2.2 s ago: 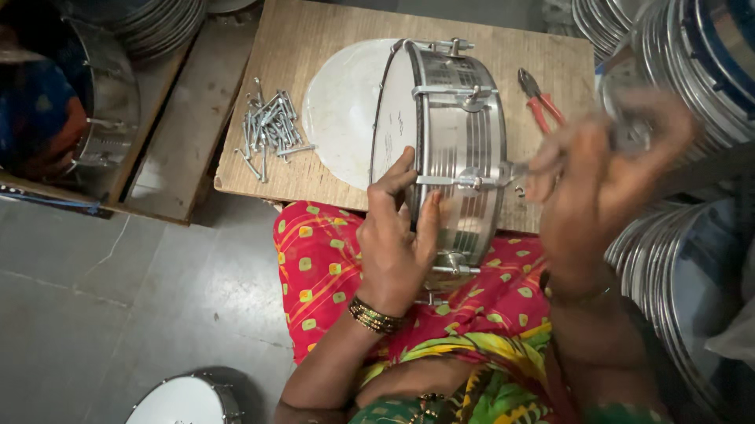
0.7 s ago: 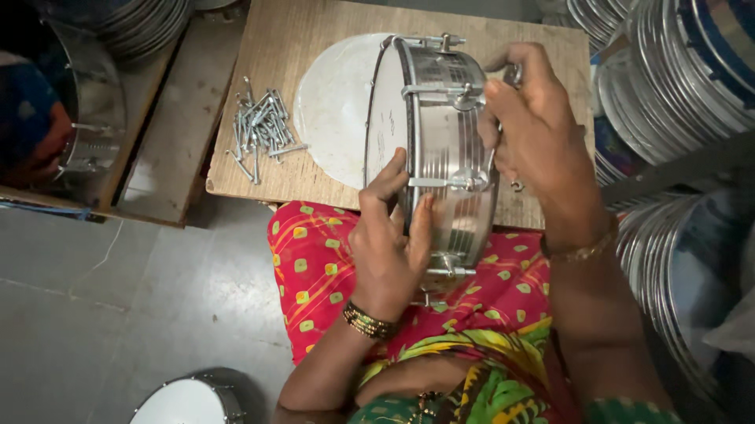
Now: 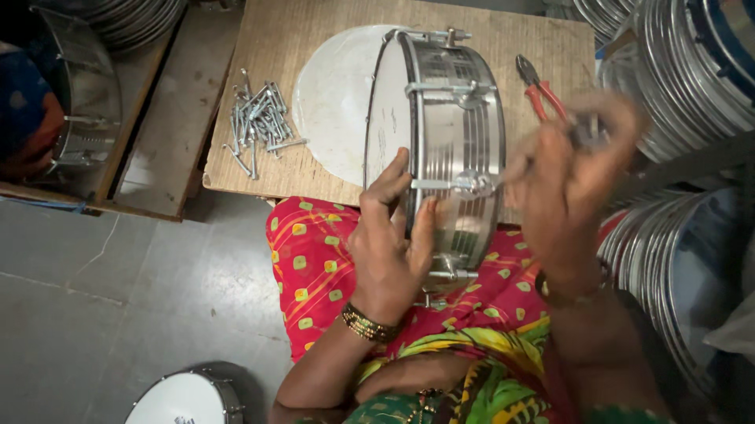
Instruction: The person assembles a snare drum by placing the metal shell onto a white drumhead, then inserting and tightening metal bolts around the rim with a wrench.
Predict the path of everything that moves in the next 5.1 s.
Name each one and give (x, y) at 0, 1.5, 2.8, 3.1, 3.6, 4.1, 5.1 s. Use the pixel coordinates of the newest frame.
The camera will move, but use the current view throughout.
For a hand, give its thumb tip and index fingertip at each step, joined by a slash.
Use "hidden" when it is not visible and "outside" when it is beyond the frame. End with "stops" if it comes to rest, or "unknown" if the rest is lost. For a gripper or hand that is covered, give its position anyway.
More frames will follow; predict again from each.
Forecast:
chrome snare drum with white head: (434, 157) (431, 167) (425, 162) (433, 155) (430, 163) (440, 196) (442, 171)
large steel combination wrench: (543, 155) (564, 197) (534, 218) (544, 165) (506, 119) (545, 190) (551, 185)
left hand: (426, 201)/(398, 180) (424, 199)/(393, 172) (426, 204)/(397, 176) (430, 210)/(403, 179) (425, 193)/(391, 158) (436, 187)/(402, 126) (433, 237)/(406, 204)
right hand: (545, 138)/(568, 119) (574, 167)/(608, 149) (539, 208)/(568, 204) (548, 139)/(568, 119) (501, 80)/(505, 61) (531, 184)/(550, 156) (536, 172)/(570, 146)

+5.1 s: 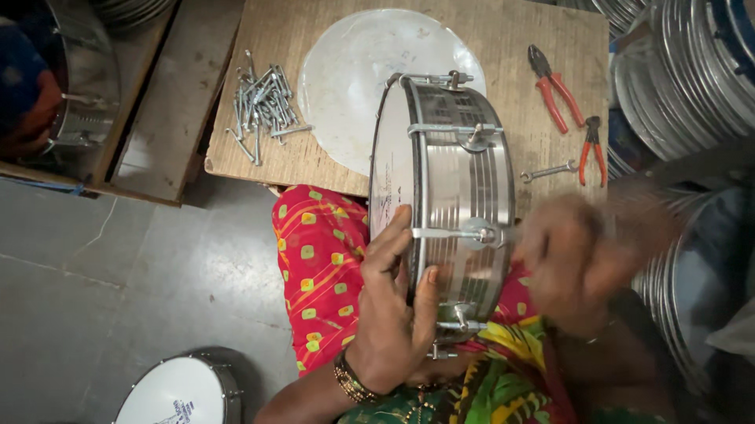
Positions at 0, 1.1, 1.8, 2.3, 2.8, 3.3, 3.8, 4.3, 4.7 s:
large steel combination wrench: (564, 233) (508, 184) (512, 188) (549, 289) (514, 180) (550, 295) (533, 191) (561, 234) (564, 194)
left hand: (429, 273)/(401, 239) (423, 274)/(397, 224) (423, 275)/(397, 223) (423, 277)/(395, 224) (425, 269)/(396, 215) (424, 278)/(398, 225) stops
right hand: (547, 214)/(589, 194) (516, 155)/(513, 115) (509, 167)/(500, 137) (575, 301)/(558, 266) (514, 158)/(511, 125) (526, 300)/(553, 311) (533, 173)/(541, 135) (527, 233)/(521, 215) (558, 179)/(572, 135)

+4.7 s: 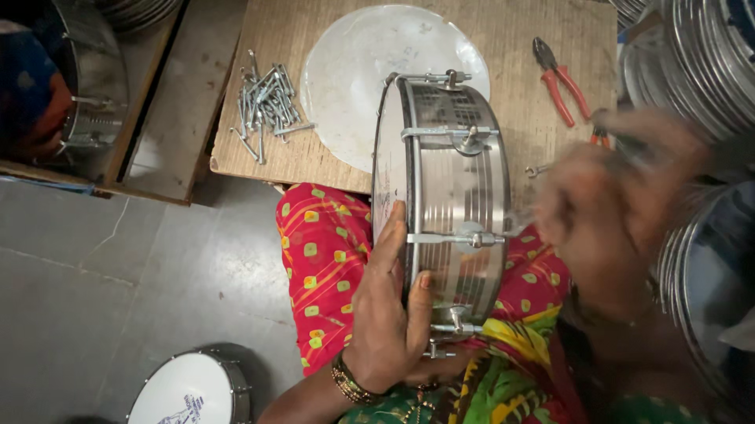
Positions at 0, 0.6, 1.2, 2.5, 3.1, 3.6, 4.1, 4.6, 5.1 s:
large steel combination wrench: (566, 188) (519, 182) (543, 280) (514, 178) (547, 253) (590, 212) (558, 229) (578, 257) (552, 285)
right hand: (560, 173)/(575, 126) (519, 171)/(519, 145) (518, 270)/(520, 272) (507, 160)/(507, 120) (534, 246)/(526, 242) (586, 205)/(605, 163) (551, 229)/(583, 213) (583, 242)/(629, 213) (538, 298)/(567, 310)

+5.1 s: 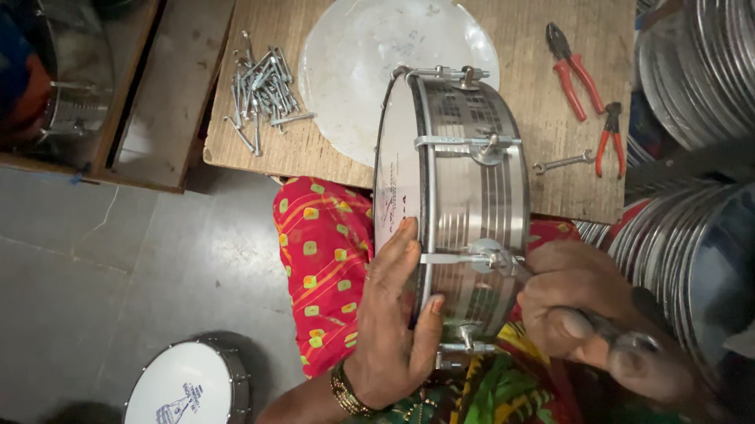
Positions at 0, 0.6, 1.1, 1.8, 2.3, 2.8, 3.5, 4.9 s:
chrome snare drum with white head: (451, 207) (456, 217) (451, 241) (454, 229) (451, 188) (454, 200) (464, 210) (448, 191)
large steel combination wrench: (578, 309) (576, 208) (560, 210) (534, 193) (533, 148) (537, 172) (631, 290) (567, 313)
left hand: (432, 295)/(409, 242) (433, 284)/(413, 229) (391, 259)/(387, 206) (387, 225)/(398, 186) (377, 184)/(389, 125) (466, 261)/(393, 176) (435, 249)/(405, 217) (433, 254)/(402, 231)
right hand: (560, 319)/(597, 340) (589, 191)/(638, 139) (580, 181)/(568, 162) (530, 189)/(516, 181) (535, 149)/(523, 141) (531, 165)/(518, 166) (679, 282)/(731, 264) (568, 273)/(617, 287)

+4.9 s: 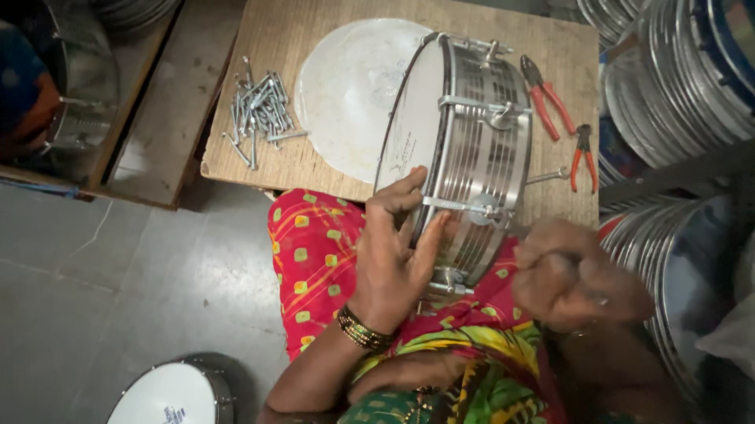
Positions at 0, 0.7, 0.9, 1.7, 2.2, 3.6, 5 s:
large steel combination wrench: (557, 259) (566, 246) (556, 270) (560, 269) (580, 178) (576, 216) (592, 204)
right hand: (556, 229)/(597, 228) (607, 253)/(634, 222) (586, 279)/(551, 261) (563, 251)/(597, 256) (580, 152)/(591, 134) (560, 211)/(559, 190) (599, 178)/(648, 147)

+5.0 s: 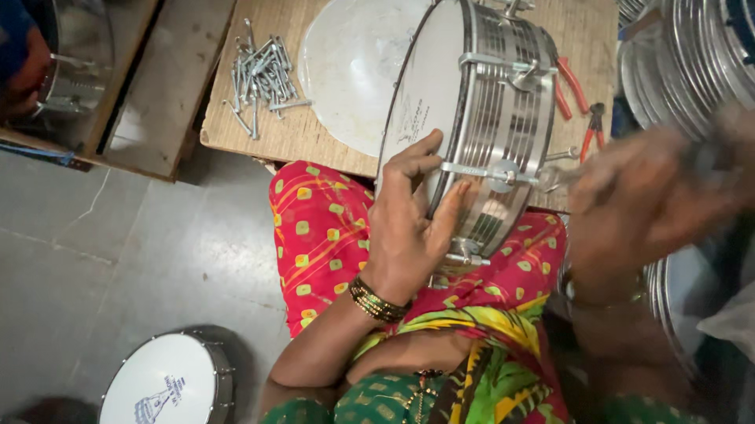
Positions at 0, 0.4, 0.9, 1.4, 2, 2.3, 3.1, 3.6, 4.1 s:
chrome snare drum with white head: (467, 127) (476, 123) (472, 128) (472, 128) (473, 130) (478, 127) (476, 131) (472, 130) (477, 174)
large steel combination wrench: (619, 168) (597, 145) (625, 175) (567, 119) (590, 203) (591, 137) (591, 198) (574, 111) (637, 206)
left hand: (460, 187)/(430, 159) (464, 188)/(431, 159) (459, 186)/(427, 156) (462, 188)/(433, 160) (464, 189)/(434, 159) (464, 189)/(436, 161) (465, 193)/(437, 165) (464, 173)/(438, 146) (479, 133)/(454, 60)
right hand: (630, 139)/(688, 106) (600, 122)/(627, 87) (623, 148)/(683, 116) (569, 95)/(593, 56) (592, 186)/(635, 168) (591, 113)/(620, 79) (600, 174)/(637, 153) (569, 77)/(589, 48) (639, 174)/(701, 145)

